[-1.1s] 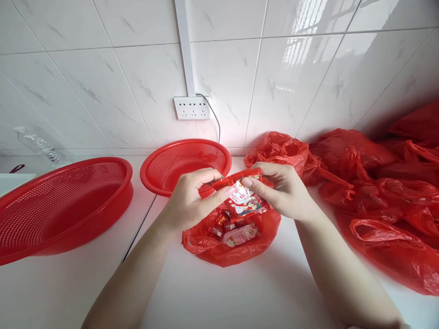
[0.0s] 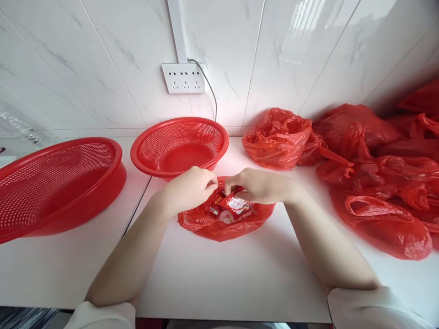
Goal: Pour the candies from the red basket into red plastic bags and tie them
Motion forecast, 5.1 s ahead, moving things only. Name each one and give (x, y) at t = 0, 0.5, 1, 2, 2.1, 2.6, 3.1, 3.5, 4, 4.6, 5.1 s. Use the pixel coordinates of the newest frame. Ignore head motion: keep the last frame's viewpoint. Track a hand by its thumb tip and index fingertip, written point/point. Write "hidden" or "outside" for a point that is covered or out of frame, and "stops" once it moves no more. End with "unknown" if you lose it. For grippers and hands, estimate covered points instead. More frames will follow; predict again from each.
red snack packet with cartoon couple and yellow back label: (235, 204) (242, 186) (224, 155) (227, 187) (226, 186) (221, 168) (229, 142) (223, 151) (231, 152) (229, 158) (222, 165)
left hand: (214, 187)/(215, 196) (223, 207)/(219, 212) (227, 145)/(225, 148) (249, 215)/(242, 215) (252, 216)/(245, 217) (253, 197)/(224, 210) (245, 178)/(226, 210) (239, 179)/(226, 201) (244, 181)/(246, 185) (236, 180)/(236, 194) (232, 180)/(228, 205)
right hand: (241, 196)/(230, 201) (253, 176)/(242, 185) (243, 153)/(236, 152) (249, 198)/(254, 201) (248, 198)/(251, 200) (246, 171)/(248, 193) (250, 147)/(257, 176) (241, 154)/(247, 181) (251, 152)/(263, 180) (256, 155)/(265, 183) (247, 163)/(258, 190)

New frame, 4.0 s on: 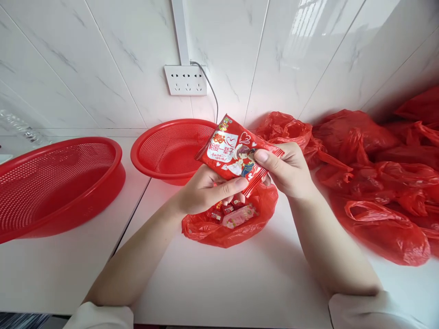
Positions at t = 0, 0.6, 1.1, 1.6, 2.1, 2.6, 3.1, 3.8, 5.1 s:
red snack packet with cartoon couple and yellow back label: (235, 156) (233, 162) (226, 169) (226, 163) (224, 144) (223, 151) (228, 157) (232, 135) (265, 161)
left hand: (248, 185)/(250, 189) (240, 184)/(239, 198) (236, 184)/(231, 209) (244, 182)/(235, 209) (245, 166)/(246, 151) (240, 173)/(242, 155) (243, 179)/(245, 161) (236, 166)/(241, 156) (233, 174)/(237, 184)
right hand: (256, 156)/(266, 184) (261, 159)/(269, 188) (251, 167)/(261, 194) (252, 156)/(257, 176) (254, 152)/(255, 167) (254, 154)/(256, 171) (239, 175)/(241, 174) (242, 159)/(239, 160) (265, 162)/(247, 148)

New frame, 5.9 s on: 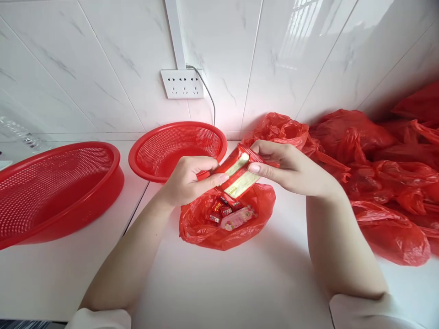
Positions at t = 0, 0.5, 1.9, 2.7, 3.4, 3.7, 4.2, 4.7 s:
red snack packet with cartoon couple and yellow back label: (238, 174) (240, 187) (231, 179) (220, 176) (222, 181) (218, 181) (217, 185) (219, 186)
left hand: (228, 179)/(208, 187) (228, 188)/(209, 193) (230, 180)/(217, 186) (212, 173)/(209, 178) (225, 181)/(218, 184) (225, 183)/(221, 181) (216, 177)/(214, 181) (221, 181)/(206, 189)
right hand: (247, 171)/(250, 170) (240, 177)/(247, 180) (234, 180)/(240, 180) (234, 180)/(233, 174) (228, 180)/(230, 179) (229, 179)/(229, 178) (226, 180)/(222, 181) (227, 182)/(222, 179)

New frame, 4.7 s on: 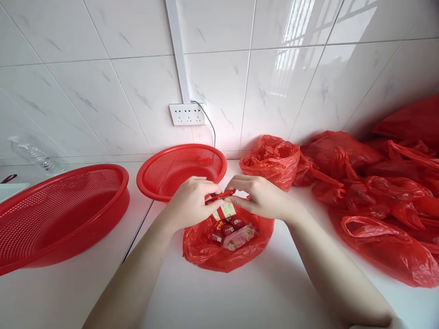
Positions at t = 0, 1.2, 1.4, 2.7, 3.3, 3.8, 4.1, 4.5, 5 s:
red snack packet with cartoon couple and yellow back label: (223, 205) (222, 200) (223, 198) (228, 174) (225, 174) (223, 190) (232, 175) (224, 173) (224, 173)
left hand: (224, 200)/(211, 207) (223, 192)/(216, 198) (225, 192)/(221, 196) (227, 188)/(227, 180) (228, 188)/(230, 177) (231, 198)/(229, 190) (236, 189)/(235, 179) (227, 185)/(229, 181) (227, 185)/(231, 184)
right hand: (230, 201)/(225, 198) (231, 201)/(230, 200) (233, 201)/(232, 200) (242, 169)/(243, 173) (232, 183)/(235, 183) (235, 185)/(232, 178) (245, 174)/(249, 165) (234, 176)/(230, 177) (226, 181)/(223, 181)

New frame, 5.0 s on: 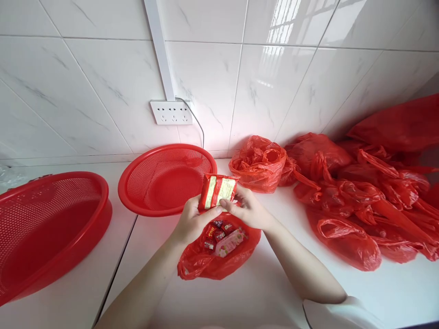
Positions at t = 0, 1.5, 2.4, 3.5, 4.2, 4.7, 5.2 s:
red snack packet with cartoon couple and yellow back label: (218, 192) (218, 194) (220, 185) (219, 194) (209, 202) (214, 196) (222, 197)
left hand: (223, 207)/(226, 203) (223, 207)/(224, 208) (217, 201)/(226, 197) (220, 220)/(223, 203) (222, 219)/(219, 215) (223, 215)/(221, 209) (220, 214)/(215, 217)
right hand: (221, 203)/(218, 200) (227, 213)/(228, 214) (228, 199)/(227, 203) (232, 205)/(237, 207) (225, 228)/(225, 224) (229, 218)/(227, 221) (227, 218)/(227, 214)

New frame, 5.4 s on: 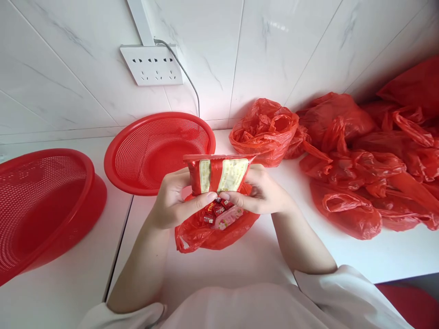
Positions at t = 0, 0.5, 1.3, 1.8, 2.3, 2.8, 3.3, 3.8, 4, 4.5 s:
red snack packet with cartoon couple and yellow back label: (219, 175) (227, 164) (234, 166) (231, 163) (223, 171) (218, 174) (219, 170) (214, 165) (213, 166) (208, 171)
left hand: (215, 195)/(216, 194) (212, 188)/(218, 178) (211, 188)/(209, 185) (216, 191)/(214, 184) (214, 195)/(215, 193) (214, 195)/(215, 190) (218, 192)/(217, 180) (211, 184)/(210, 176) (215, 188)/(214, 177) (209, 187)/(209, 183)
right hand: (223, 198)/(223, 194) (228, 187)/(230, 187) (224, 190)/(220, 181) (227, 178)/(225, 175) (222, 190)/(223, 185) (218, 193)/(215, 181) (220, 185)/(220, 183) (218, 182)/(220, 178) (219, 183)/(228, 184) (216, 188)/(219, 186)

